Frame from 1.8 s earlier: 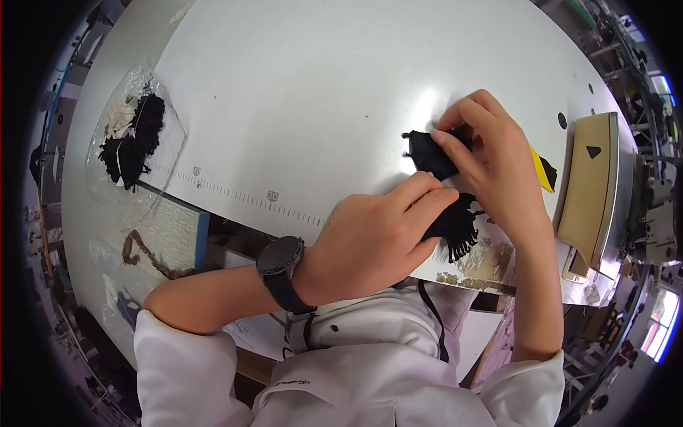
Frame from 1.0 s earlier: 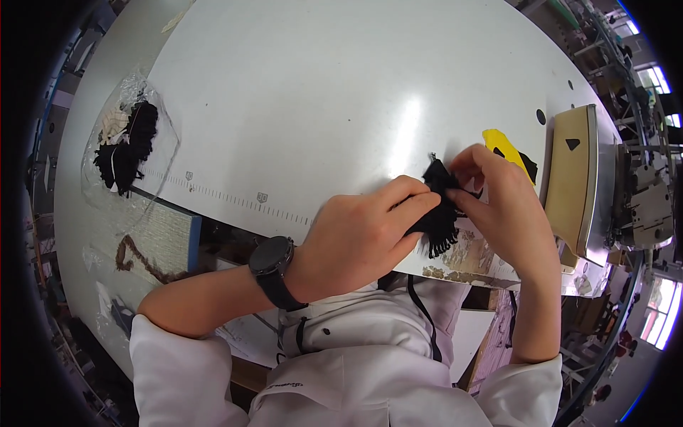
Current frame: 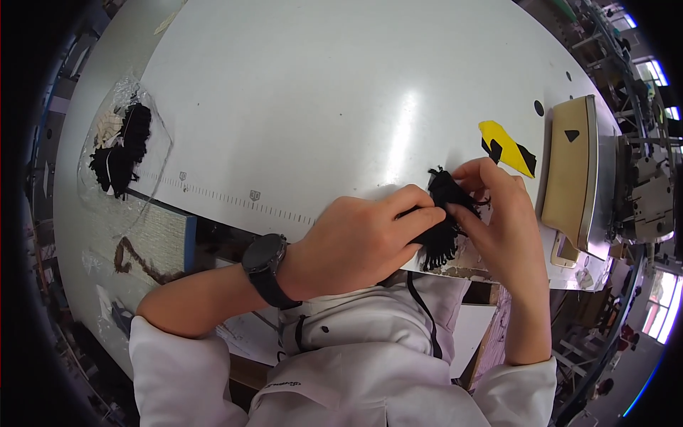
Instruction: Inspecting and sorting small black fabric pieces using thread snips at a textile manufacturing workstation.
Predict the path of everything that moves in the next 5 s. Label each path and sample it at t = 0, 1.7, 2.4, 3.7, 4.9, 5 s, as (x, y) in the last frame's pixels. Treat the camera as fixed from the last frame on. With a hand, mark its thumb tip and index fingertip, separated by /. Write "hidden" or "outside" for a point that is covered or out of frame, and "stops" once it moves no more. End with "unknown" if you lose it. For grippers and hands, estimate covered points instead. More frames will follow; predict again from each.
stack of black fabric pieces: (435, 233) (431, 205) (405, 159) (461, 71) stops
thread snips: (522, 244) (522, 244) (522, 244) (522, 244) (453, 236) (443, 222)
chain of linked black fabric pieces: hidden hidden hidden (396, 205) (379, 247) (374, 251)
left hand: (407, 246)/(438, 218) (405, 222)/(431, 176) (393, 174)/(398, 128) (405, 193)/(406, 164) (371, 242)/(364, 268) (368, 250)/(361, 275)
right hand: (459, 206)/(463, 184) (423, 239)/(456, 156) (415, 177)/(425, 138) (478, 226)/(499, 196) (424, 245)/(435, 200) (420, 236)/(430, 193)

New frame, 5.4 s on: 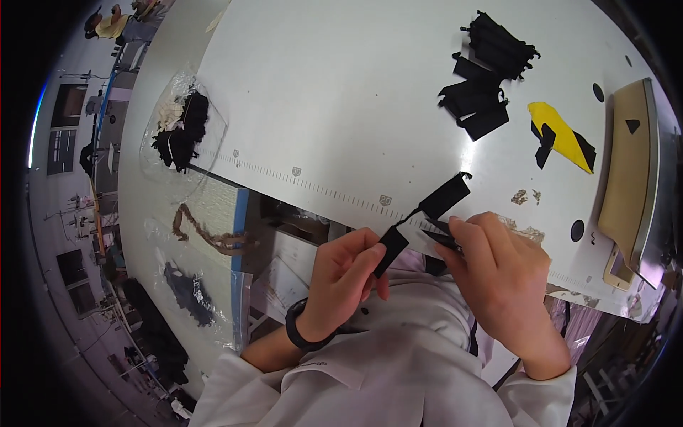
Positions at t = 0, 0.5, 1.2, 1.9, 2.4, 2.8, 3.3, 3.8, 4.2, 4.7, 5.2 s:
thread snips: (446, 237) (464, 274) (423, 238) (489, 203) (418, 227) (459, 282) (442, 248) (466, 261) (443, 239) (456, 270) (485, 220)
chain of linked black fabric pieces: (391, 248) (432, 290) (414, 262) (417, 247) (413, 253) (429, 291) (409, 251) (434, 284) (412, 252) (426, 281) (411, 254)
left hand: (378, 244)/(382, 268) (412, 296)/(422, 299) (402, 262)/(408, 273) (400, 256)/(405, 263) (394, 262)/(396, 267) (411, 295)/(419, 298) (395, 258)/(404, 268) (414, 310)/(428, 307) (398, 262)/(405, 270) (415, 289)/(421, 283) (394, 262)/(400, 272)
right hand: (452, 243)/(462, 231) (443, 290)/(454, 268) (458, 248)/(454, 240) (477, 202)/(501, 190) (458, 242)/(452, 220) (450, 299)/(452, 276) (459, 253)/(469, 234) (460, 279)/(463, 256) (464, 248)/(472, 224) (433, 289)/(452, 268) (478, 232)/(503, 195)

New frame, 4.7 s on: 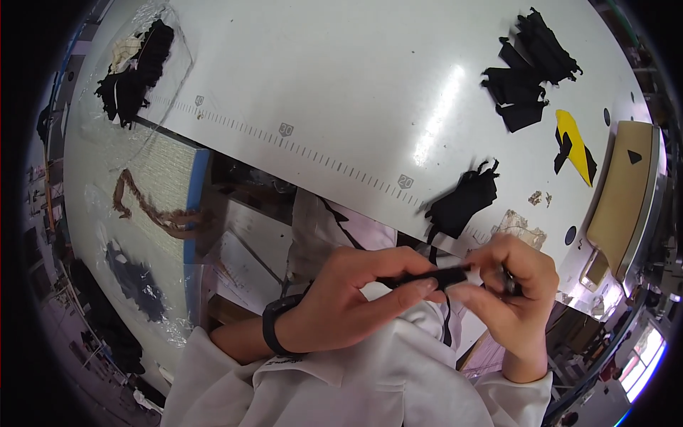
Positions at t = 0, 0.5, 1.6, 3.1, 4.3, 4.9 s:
thread snips: (504, 280) (541, 228) (531, 213) (512, 265) (527, 236) (499, 284)
chain of linked black fabric pieces: (438, 280) (418, 246) (419, 243) (446, 258) (451, 273) (451, 285)
left hand: (425, 289)/(429, 281) (399, 256)/(402, 266) (400, 255)/(404, 258) (438, 273)/(443, 275) (442, 277)/(442, 275) (440, 290)/(441, 286)
right hand: (447, 289)/(470, 267) (500, 229)/(535, 197) (499, 198)/(529, 194) (504, 270)/(526, 248) (505, 238)/(530, 218) (485, 286)/(504, 269)

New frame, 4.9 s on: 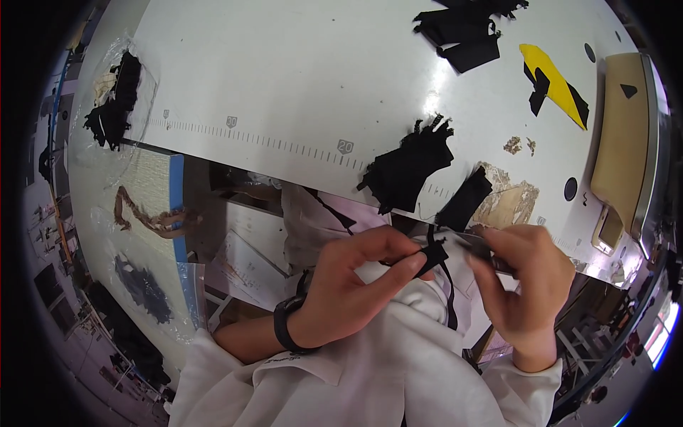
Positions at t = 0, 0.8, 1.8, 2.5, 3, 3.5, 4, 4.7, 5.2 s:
thread snips: (482, 251) (457, 243) (467, 252) (502, 206) (513, 203) (479, 239) (525, 194) (496, 285) (512, 237)
chain of linked black fabric pieces: (429, 257) (420, 258) (414, 255) (404, 248) (429, 238) (439, 252) (418, 241) (444, 275) (425, 251)
left hand: (417, 264)/(419, 259) (415, 263)/(424, 280) (408, 266)/(418, 280) (393, 259)/(401, 267) (418, 246)/(432, 262) (422, 264)/(439, 268) (409, 250)/(416, 263) (428, 274)/(433, 280) (408, 259)/(414, 260)
right hand: (468, 256)/(485, 233) (470, 247)/(485, 233) (483, 257)/(487, 241) (485, 208)/(495, 193) (488, 208)/(525, 187) (475, 252)/(495, 228) (494, 194)/(512, 187) (477, 286)/(476, 264) (490, 236)/(522, 211)

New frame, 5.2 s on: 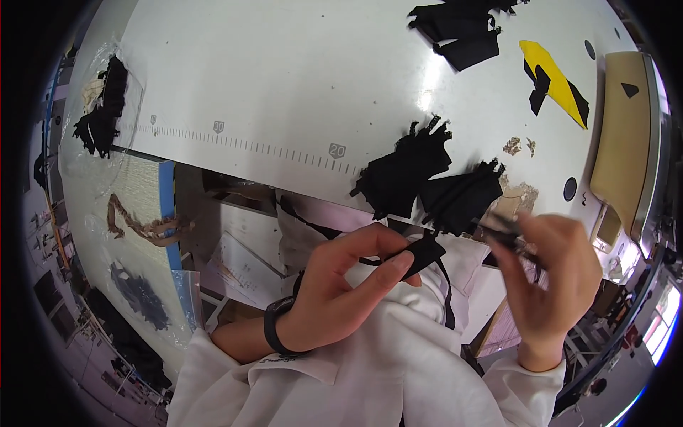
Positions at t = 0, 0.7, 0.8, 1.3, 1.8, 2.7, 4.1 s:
thread snips: (512, 240) (537, 194) (540, 205) (493, 258) (544, 201) (563, 205) (465, 250)
chain of linked black fabric pieces: (423, 254) (413, 249) (416, 250) (425, 267) (415, 253) (415, 264) (423, 273)
left hand: (406, 263)/(412, 263) (396, 263)/(406, 265) (401, 259)/(406, 265) (405, 276)/(421, 276) (399, 262)/(411, 265) (406, 284)/(411, 282) (405, 284)/(412, 280)
right hand: (489, 239)/(522, 214) (505, 200)/(522, 184) (501, 198)/(530, 175) (467, 264)/(486, 238) (503, 203)/(528, 180) (511, 205)/(538, 188) (483, 261)/(491, 239)

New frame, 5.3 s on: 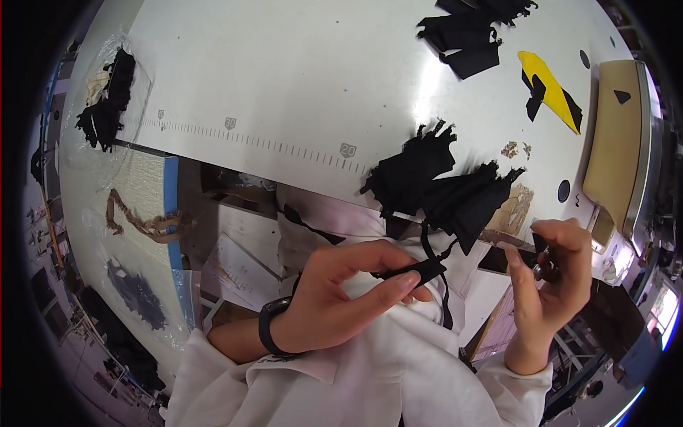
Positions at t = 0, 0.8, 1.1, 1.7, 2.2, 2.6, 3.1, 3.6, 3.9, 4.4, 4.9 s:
thread snips: (539, 259) (515, 263) (515, 258) (543, 245) (504, 288) (551, 229) (525, 279) (554, 243) (490, 242) (557, 212) (494, 242)
chain of linked black fabric pieces: (424, 271) (453, 265) (459, 274) (458, 259) (474, 281) (460, 263) (471, 278) (462, 263) (466, 272) (467, 259) (465, 266)
left hand: (404, 280)/(416, 280) (442, 272)/(448, 274) (449, 282)/(456, 280) (449, 269)/(448, 271) (462, 288)/(466, 281) (450, 273)/(454, 276) (462, 287)/(466, 282) (454, 270)/(457, 274) (457, 279)/(462, 279) (451, 273)/(453, 270) (449, 279)/(453, 274)
right hand: (505, 250)/(535, 224) (505, 262)/(527, 242) (490, 267)/(512, 245) (521, 243)/(543, 228) (491, 287)/(505, 266) (526, 231)/(548, 216) (497, 283)/(514, 264) (528, 238)/(557, 215) (495, 260)/(514, 239) (538, 213)/(551, 204) (504, 259)/(519, 243)

